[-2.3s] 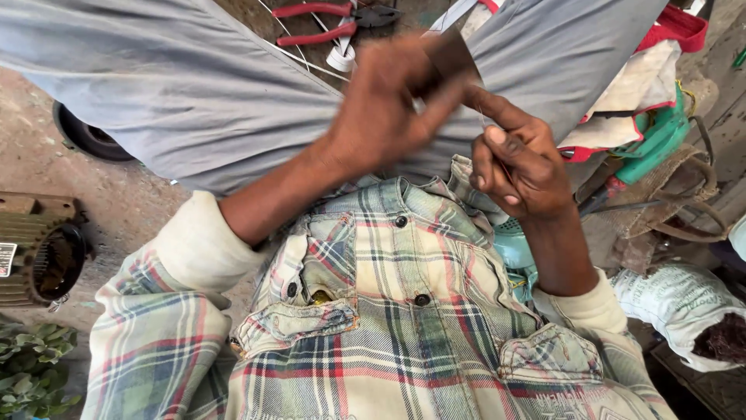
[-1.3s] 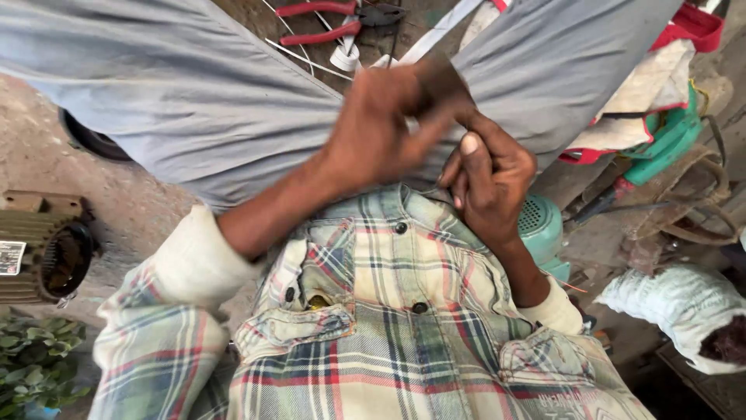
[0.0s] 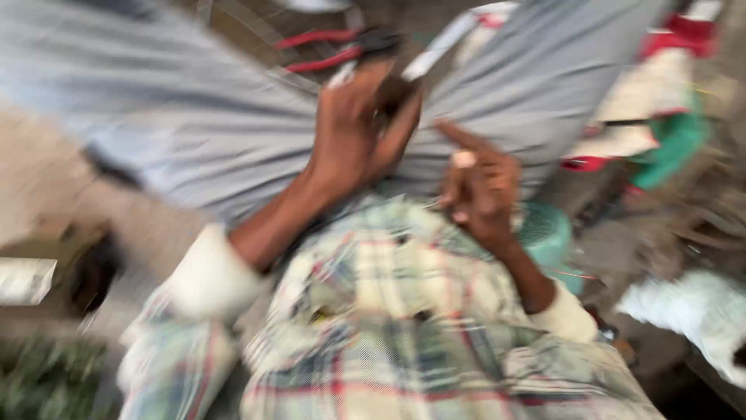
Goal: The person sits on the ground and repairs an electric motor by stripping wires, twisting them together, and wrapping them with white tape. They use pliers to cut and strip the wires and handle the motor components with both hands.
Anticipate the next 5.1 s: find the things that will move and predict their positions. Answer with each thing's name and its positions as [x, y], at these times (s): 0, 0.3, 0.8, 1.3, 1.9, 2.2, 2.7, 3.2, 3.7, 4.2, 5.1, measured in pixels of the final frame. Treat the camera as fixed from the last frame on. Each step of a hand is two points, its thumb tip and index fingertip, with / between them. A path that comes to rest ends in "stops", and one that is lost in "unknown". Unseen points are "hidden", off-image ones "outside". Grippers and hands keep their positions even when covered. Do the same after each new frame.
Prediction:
flat dark scraper blade: [396, 91] [377, 67] [391, 74] [418, 100] [432, 138] [439, 117] [443, 117] [444, 131] [435, 92] [399, 58] [431, 109]
thin copper wire: hidden [462, 141] [464, 146] [458, 135] [479, 142] [482, 132] [477, 139] [484, 141] hidden hidden hidden
left hand: [429, 110]/[424, 104] [426, 98]/[419, 93] [432, 104]/[429, 98] [434, 116]/[432, 108] [447, 154]/[440, 150] [456, 129]/[450, 113] [448, 98]/[444, 86] [453, 109]/[450, 98] [430, 70]/[420, 64] [413, 63]/[403, 64] [437, 112]/[437, 104]
right hand: [465, 157]/[447, 130] [468, 148]/[448, 121] [470, 153]/[457, 131] [464, 141]/[446, 127] [510, 159]/[496, 141] [490, 137]/[470, 109] [484, 144]/[467, 117] [488, 143]/[462, 113] [467, 106]/[444, 83] [444, 97]/[423, 86] [445, 101]/[428, 81]

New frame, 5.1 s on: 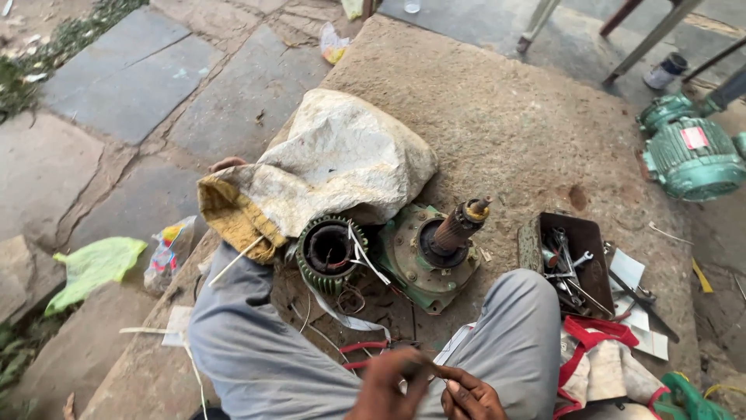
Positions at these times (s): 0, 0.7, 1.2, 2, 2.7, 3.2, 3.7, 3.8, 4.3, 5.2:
flat dark scraper blade: [420, 366] [423, 374] [412, 356] [392, 329] [372, 372] [372, 372] hidden hidden hidden hidden
thin copper wire: hidden hidden [460, 367] [465, 390] outside [400, 373] [409, 381] [415, 386] [418, 379] [419, 397]
left hand: [427, 372]/[425, 367] [430, 380]/[426, 376] [430, 375]/[426, 364] [411, 351]/[403, 346] [419, 353]/[421, 349] [339, 310]/[344, 324] [378, 318]/[379, 318] [378, 318]/[378, 316] [387, 319]/[392, 314] [403, 323]/[402, 321]
right hand: [453, 386]/[437, 372] [468, 380]/[458, 379] [474, 377]/[462, 366] [478, 393]/[457, 379] [504, 299]/[503, 299] unknown

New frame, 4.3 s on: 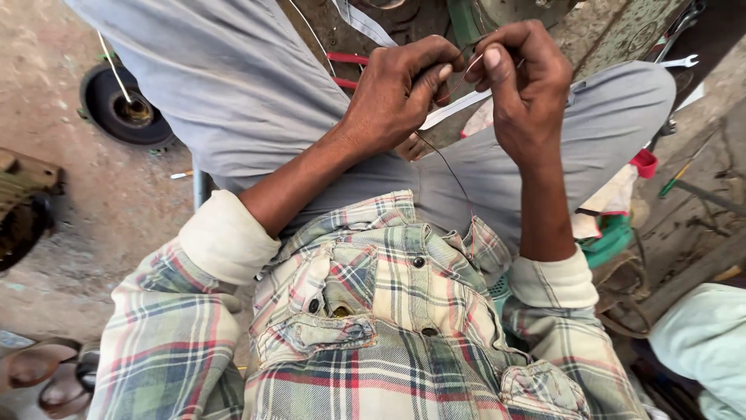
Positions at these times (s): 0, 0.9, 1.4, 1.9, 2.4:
thin copper wire: [449, 166] [438, 181] [432, 184] [432, 190] [435, 182]
left hand: [444, 70]/[454, 65] [465, 87]/[460, 81] [459, 90]/[456, 89] [455, 94]/[452, 92] [446, 82]/[439, 83]
right hand: [489, 44]/[485, 50] [489, 60]/[487, 62] [491, 63]/[483, 65] [488, 67]/[477, 73] [486, 72]/[474, 67]

